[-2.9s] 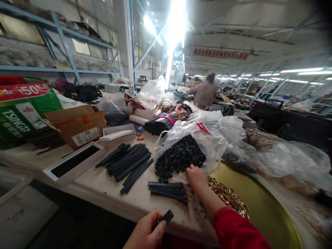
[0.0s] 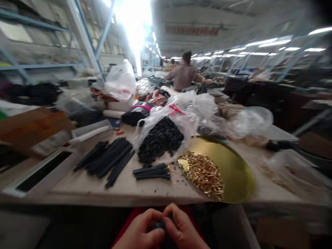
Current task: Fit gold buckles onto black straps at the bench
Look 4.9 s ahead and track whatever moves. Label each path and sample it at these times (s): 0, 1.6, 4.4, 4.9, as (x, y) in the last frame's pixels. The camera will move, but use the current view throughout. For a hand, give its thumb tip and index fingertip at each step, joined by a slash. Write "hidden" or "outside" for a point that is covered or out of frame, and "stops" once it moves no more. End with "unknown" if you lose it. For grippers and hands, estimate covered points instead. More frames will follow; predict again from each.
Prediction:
black strap: (159, 225) (156, 203) hidden hidden
white box base with phone: (43, 173) (43, 173) (38, 178) (42, 179)
flat white box insert: (89, 135) (89, 135) (89, 135) (85, 140)
right hand: (161, 220)/(162, 224) (160, 203)/(157, 196) unknown

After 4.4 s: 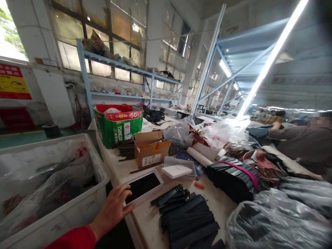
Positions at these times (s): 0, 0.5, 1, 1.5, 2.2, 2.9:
white box base with phone: (143, 188) (145, 185) (162, 174) (175, 166) (174, 165) (170, 165)
white phone box lid: (179, 168) (180, 167) (194, 158) (196, 155) (195, 155) (185, 162)
flat white box insert: (176, 171) (176, 171) (188, 160) (187, 152) (183, 152) hidden
left hand: (132, 202)/(130, 195) (126, 205)/(125, 180) unknown

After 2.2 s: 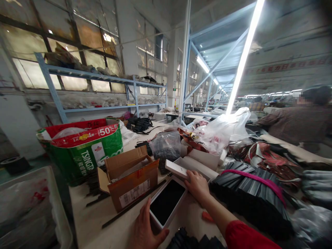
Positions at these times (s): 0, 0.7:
white box base with phone: (168, 203) (162, 209)
white phone box lid: (193, 171) (181, 198)
right hand: (187, 179)/(187, 173) (191, 188)/(188, 189)

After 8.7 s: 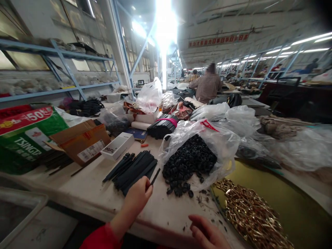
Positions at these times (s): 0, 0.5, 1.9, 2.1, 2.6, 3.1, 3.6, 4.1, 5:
black strap: (153, 181) (175, 242) (181, 232) (184, 233) (186, 227) (188, 232) (191, 234) (198, 228) (200, 218)
small black keeper loop: hidden hidden (201, 227) (205, 230) (194, 223) (195, 224) hidden hidden hidden
left hand: (153, 188)/(152, 191) (176, 239)/(171, 235) (183, 238)/(186, 223) (184, 238)/(190, 238) (184, 233)/(190, 246) (184, 238)/outside (188, 239)/outside (193, 232)/(194, 227) (200, 221)/(200, 235)
right hand: (195, 223)/(191, 215) (192, 196)/(190, 199) (203, 221)/(207, 233) (206, 222)/(208, 228) (197, 222)/(194, 216) (199, 228)/(197, 219) (199, 234)/(192, 227) (196, 231)/(185, 225) (233, 196)/(230, 204)

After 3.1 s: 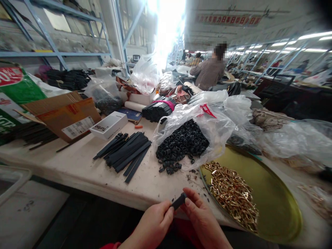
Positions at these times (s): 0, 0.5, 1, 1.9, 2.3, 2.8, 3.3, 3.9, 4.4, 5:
black strap: (177, 203) (180, 204) (186, 200) (189, 192) (180, 178) (180, 187) (180, 205) (184, 209) (176, 188) (173, 180)
gold buckle: hidden hidden hidden hidden (189, 180) (190, 193) (187, 198) (176, 207) (170, 188) (174, 197)
left hand: (172, 208)/(174, 219) (176, 209)/(174, 222) (181, 203)/(182, 200) (189, 194)/(188, 205) (186, 185)/(184, 188) (181, 193)/(181, 202) (180, 211)/(182, 218) (180, 211)/(175, 216) (176, 193)/(175, 190) (175, 184)/(172, 187)
right hand: (187, 200)/(185, 193) (187, 204)/(181, 199) (184, 202)/(174, 197) (220, 174)/(215, 181) (196, 180)/(191, 184) (191, 191)/(188, 185) (186, 200)/(186, 199) (184, 210)/(181, 213) (185, 175)/(181, 183) (181, 178)/(181, 178)

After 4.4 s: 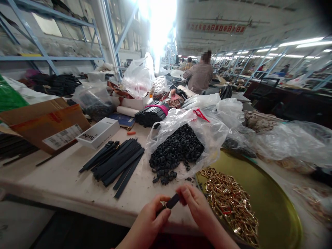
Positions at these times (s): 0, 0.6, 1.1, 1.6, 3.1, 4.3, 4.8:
black strap: (171, 203) (167, 194) (176, 226) (174, 225) outside (167, 218) (167, 215)
gold buckle: (163, 204) (167, 214) (172, 225) (168, 220) hidden hidden hidden
left hand: (170, 209)/(169, 205) (169, 199)/(166, 201) (173, 232)/(173, 237) (168, 224)/(165, 214) outside (164, 221)/(162, 237) (164, 220)/(163, 234)
right hand: (179, 188)/(176, 196) (175, 191)/(175, 190) (179, 230)/(178, 227) (181, 217)/(175, 220) outside (172, 216)/(167, 217) unknown

